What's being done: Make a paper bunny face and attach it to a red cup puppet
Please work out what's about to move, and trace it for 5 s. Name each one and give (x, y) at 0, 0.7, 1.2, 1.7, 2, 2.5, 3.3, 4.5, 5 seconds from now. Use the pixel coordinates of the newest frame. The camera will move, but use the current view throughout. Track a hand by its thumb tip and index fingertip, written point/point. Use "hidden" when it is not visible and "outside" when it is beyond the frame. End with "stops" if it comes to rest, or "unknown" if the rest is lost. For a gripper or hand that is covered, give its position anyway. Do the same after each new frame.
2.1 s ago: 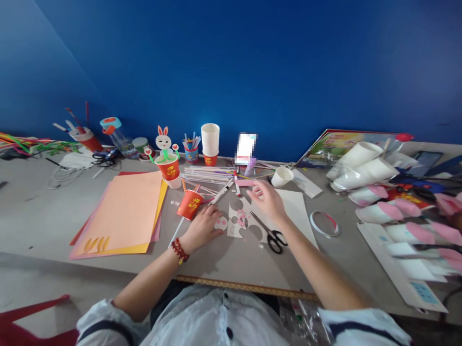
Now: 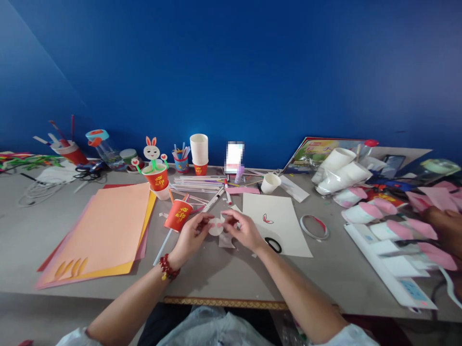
black gel pen with clear barrel: hidden hidden hidden hidden hidden (258, 184) (258, 184) (244, 228) (234, 222)
left hand: (212, 223)/(214, 218) (210, 228)/(214, 223) (208, 231)/(215, 225) (207, 231)/(216, 225) (207, 231)/(216, 226) (208, 232)/(217, 226) (208, 233)/(217, 227) (207, 234)/(215, 227) (206, 251)/(215, 239)
right hand: (225, 221)/(223, 213) (288, 189)/(286, 186) (262, 194)/(261, 193) (264, 193)/(262, 194) (263, 191)/(260, 191) (262, 189)/(258, 188) (262, 192)/(260, 190) (234, 222)/(231, 223) (220, 228)/(220, 229)

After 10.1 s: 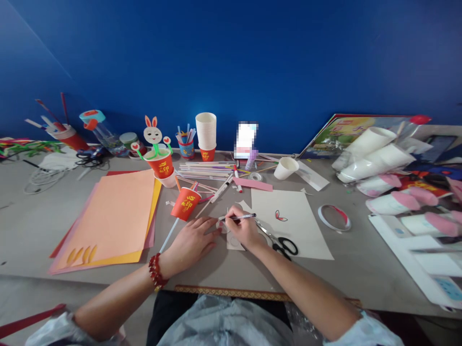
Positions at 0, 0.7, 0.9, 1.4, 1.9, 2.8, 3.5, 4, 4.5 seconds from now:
black gel pen with clear barrel: (240, 217) (241, 217) (240, 217) (242, 217) (240, 216) (249, 217) (244, 216) stops

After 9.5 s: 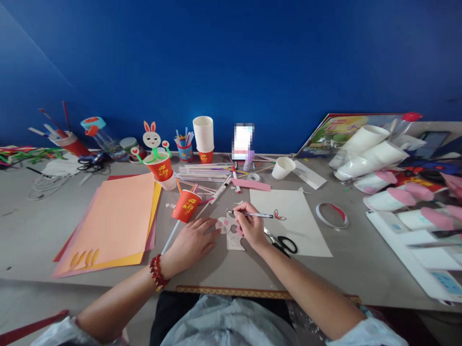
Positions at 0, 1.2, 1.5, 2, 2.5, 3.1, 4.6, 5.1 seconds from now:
black gel pen with clear barrel: (250, 214) (317, 218) (310, 212) (306, 211) (306, 211) (306, 211) (306, 211) (311, 210)
left hand: (215, 242)/(222, 232) (224, 230)/(227, 219) (223, 232)/(225, 220) (222, 230)/(227, 220) (226, 221)/(224, 209) (226, 220)/(223, 215) (224, 219)/(219, 220) (223, 221)/(224, 212)
right hand: (236, 211)/(235, 214) (320, 217)/(305, 206) (318, 212)/(301, 200) (235, 228)/(227, 215) (232, 223)/(230, 216) (232, 223)/(230, 213) (272, 216)/(269, 213) (308, 207)/(301, 202)

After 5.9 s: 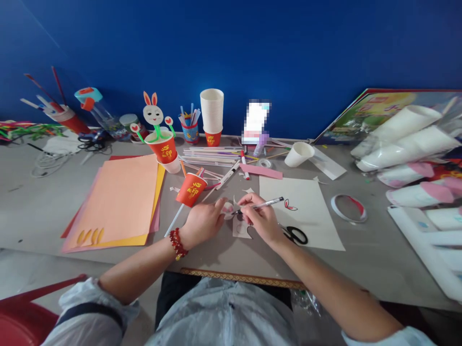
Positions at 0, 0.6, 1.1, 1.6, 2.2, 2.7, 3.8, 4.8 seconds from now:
black gel pen with clear barrel: (258, 206) (248, 211) stops
left hand: (222, 214)/(226, 200) (221, 213)/(219, 214) stops
right hand: (243, 209)/(242, 209) (238, 212)/(238, 217) stops

